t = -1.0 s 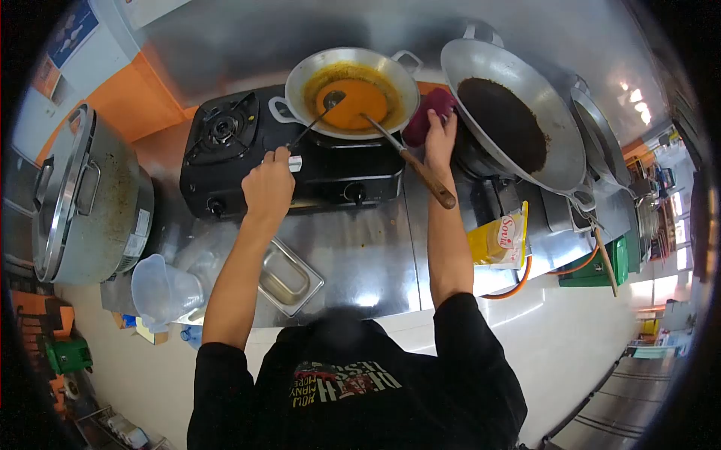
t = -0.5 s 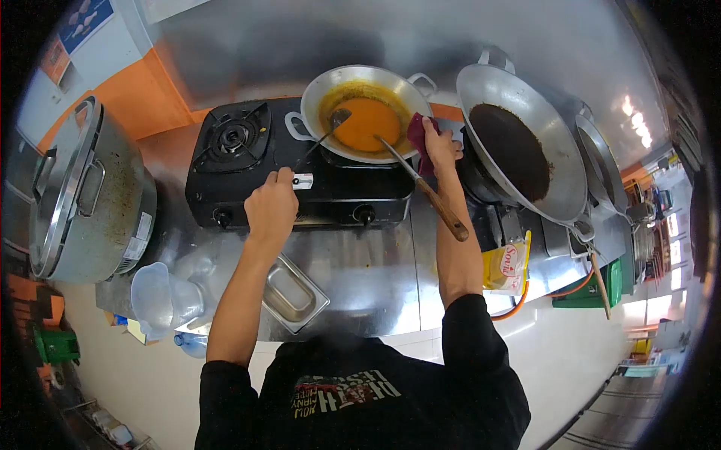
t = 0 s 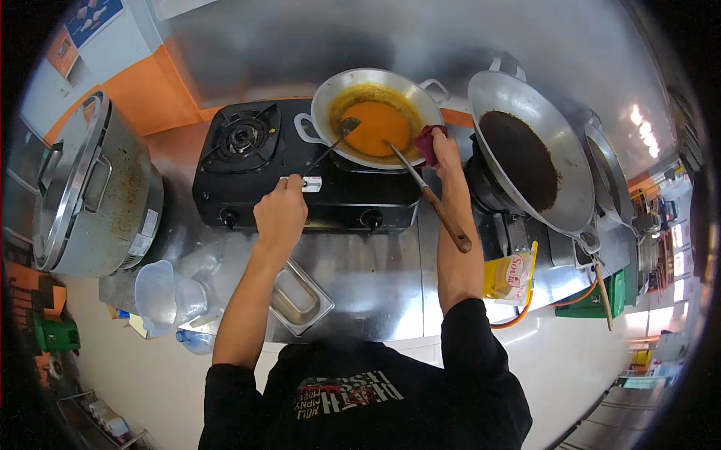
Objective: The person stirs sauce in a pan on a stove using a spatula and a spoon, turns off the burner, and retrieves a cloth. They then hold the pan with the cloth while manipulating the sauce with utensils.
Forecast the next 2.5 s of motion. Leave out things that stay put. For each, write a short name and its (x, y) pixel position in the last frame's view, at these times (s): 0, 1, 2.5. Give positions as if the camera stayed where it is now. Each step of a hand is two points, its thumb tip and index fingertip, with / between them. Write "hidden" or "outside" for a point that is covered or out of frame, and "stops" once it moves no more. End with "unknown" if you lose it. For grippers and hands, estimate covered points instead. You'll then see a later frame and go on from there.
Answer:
steel wok with orange sauce: (376, 118) (367, 140) (371, 255)
long metal spoon: (329, 150) (302, 166) (218, 297)
maroon cloth: (428, 143) (428, 169) (449, 275)
wooden-handled metal spatula: (426, 190) (416, 225) (437, 333)
left hand: (296, 190)/(295, 185) (263, 210)/(263, 197) (238, 324)/(222, 316)
right hand: (432, 130)/(428, 136) (429, 158)/(421, 156) (448, 267)/(442, 258)

